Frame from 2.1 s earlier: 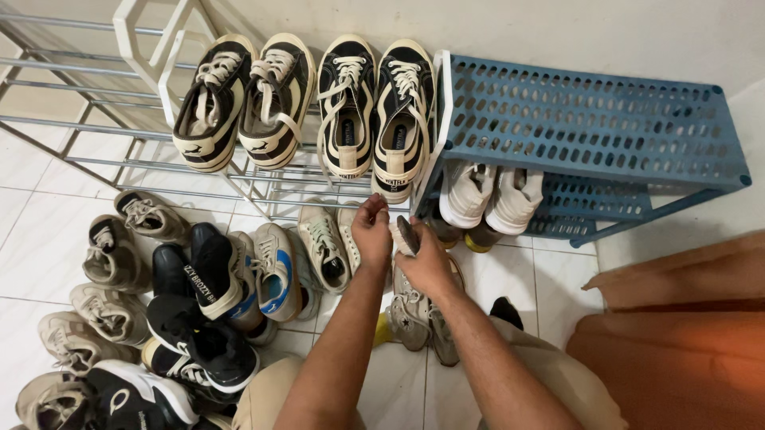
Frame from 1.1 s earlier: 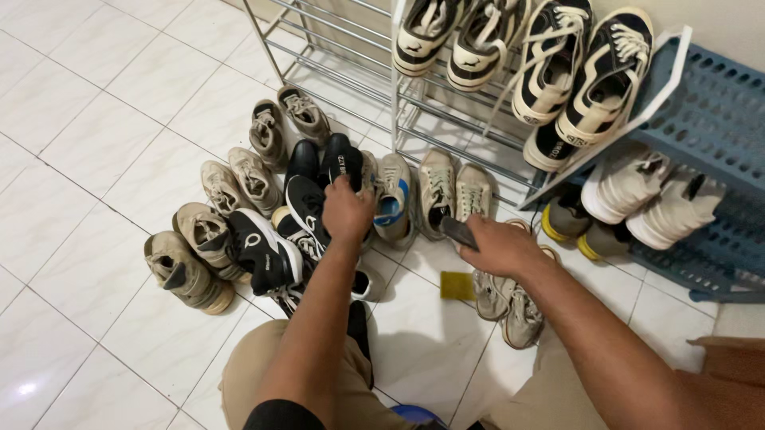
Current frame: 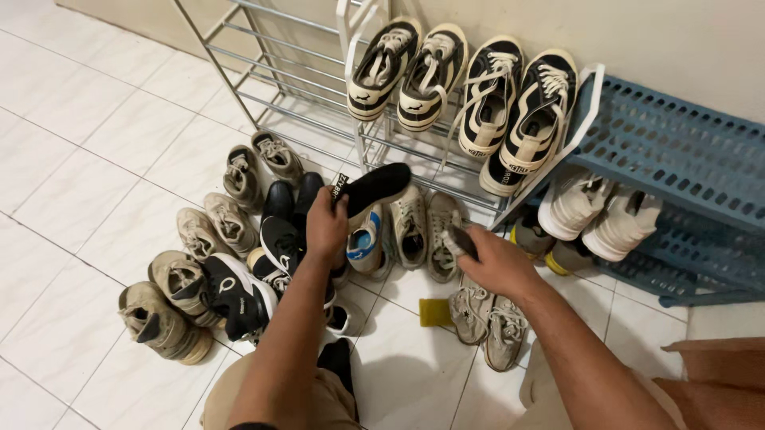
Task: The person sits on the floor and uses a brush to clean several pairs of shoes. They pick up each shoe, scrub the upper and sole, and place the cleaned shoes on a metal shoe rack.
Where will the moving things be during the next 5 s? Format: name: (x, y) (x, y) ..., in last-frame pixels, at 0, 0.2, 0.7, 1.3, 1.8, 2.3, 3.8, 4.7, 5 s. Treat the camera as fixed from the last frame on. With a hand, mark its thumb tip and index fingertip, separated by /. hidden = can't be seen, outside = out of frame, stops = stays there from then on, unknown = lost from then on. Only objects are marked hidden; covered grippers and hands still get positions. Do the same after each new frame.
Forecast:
black slip-on sneaker with cream sole: (368, 191) (401, 216) (448, 270) (472, 295) (469, 290) (462, 303) (455, 265) (467, 287) (454, 289)
dark-handled shoe brush: (460, 242) (486, 229) (507, 250) (491, 258) (524, 231) (466, 252) (501, 240) (512, 249) (485, 281)
left hand: (343, 196)/(336, 193) (360, 209)/(356, 201) (391, 253)/(399, 240) (431, 277)/(437, 263) (420, 279)/(430, 264) (432, 293)/(444, 281) (411, 247)/(412, 236) (415, 254)/(418, 243) (415, 261)/(424, 251)
right hand: (459, 257)/(470, 242) (478, 246)/(492, 235) (476, 260)/(482, 242) (468, 288)/(482, 253) (496, 243)/(504, 230) (461, 281)/(478, 255) (472, 275)/(475, 228) (477, 282)/(484, 246) (483, 304)/(488, 271)

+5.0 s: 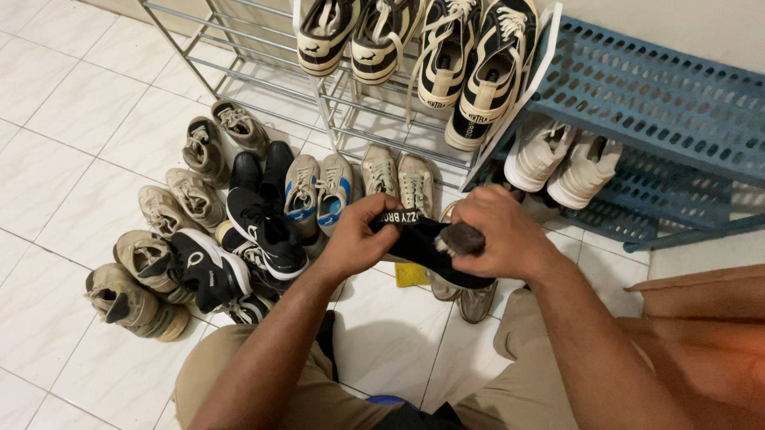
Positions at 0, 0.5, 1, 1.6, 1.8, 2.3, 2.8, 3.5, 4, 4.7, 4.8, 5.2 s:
black slip-on sneaker with cream sole: (426, 246) (435, 240) (424, 227) (418, 233) (411, 203) (396, 192) (386, 193) (391, 201) stops
dark-handled shoe brush: (460, 240) (476, 209) (477, 200) (458, 203) (503, 168) (401, 224) (398, 225) (434, 185) (439, 183) (435, 187) (455, 173) (460, 167)
left hand: (391, 225)/(399, 214) (387, 218)/(392, 208) (388, 219)/(387, 200) (411, 227)/(400, 221) (384, 206)/(375, 201) (364, 189)/(367, 185) (361, 191)/(364, 186) (370, 203)/(370, 198) (370, 206)/(370, 202) (367, 197)/(368, 194) (367, 196)/(370, 195) (370, 202)/(373, 198)
right hand: (459, 263)/(463, 230) (457, 245)/(444, 205) (446, 214)/(466, 195) (433, 218)/(448, 203) (497, 176)/(508, 157) (408, 246)/(408, 205) (407, 246)/(408, 202) (433, 209)/(446, 168) (439, 205)/(450, 166) (439, 207)/(446, 171) (448, 194)/(462, 159) (453, 188)/(469, 156)

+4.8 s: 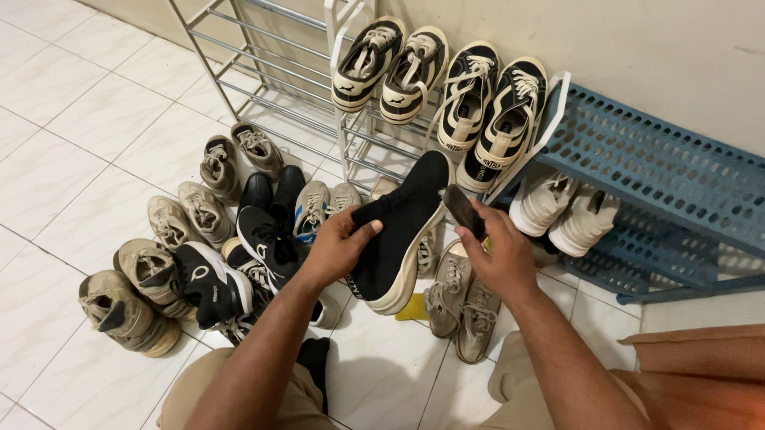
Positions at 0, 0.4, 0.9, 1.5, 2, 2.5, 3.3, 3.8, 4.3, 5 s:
black slip-on sneaker with cream sole: (399, 231) (400, 232) (406, 237) (410, 224) (410, 230) (415, 232) (404, 238) (397, 225) (395, 231) (403, 234)
dark-handled shoe brush: (463, 211) (467, 206) (481, 200) (450, 220) (441, 222) (459, 217) (435, 223) (397, 269) (444, 224) (440, 232)
left hand: (378, 224)/(381, 223) (381, 230)/(383, 226) (388, 241)/(380, 234) (378, 246)/(386, 233) (381, 254)/(391, 237) (383, 251)/(393, 239) (383, 229)/(384, 227) (371, 218)/(375, 214) (373, 219)/(380, 212) (379, 226)/(384, 223)
right hand: (455, 230)/(470, 199) (460, 225)/(476, 197) (471, 217)/(491, 194) (451, 234)/(462, 205) (445, 241)/(454, 208) (456, 232)/(470, 203) (435, 249)/(449, 209) (404, 291)/(406, 247) (440, 245)/(452, 211) (446, 250)/(455, 216)

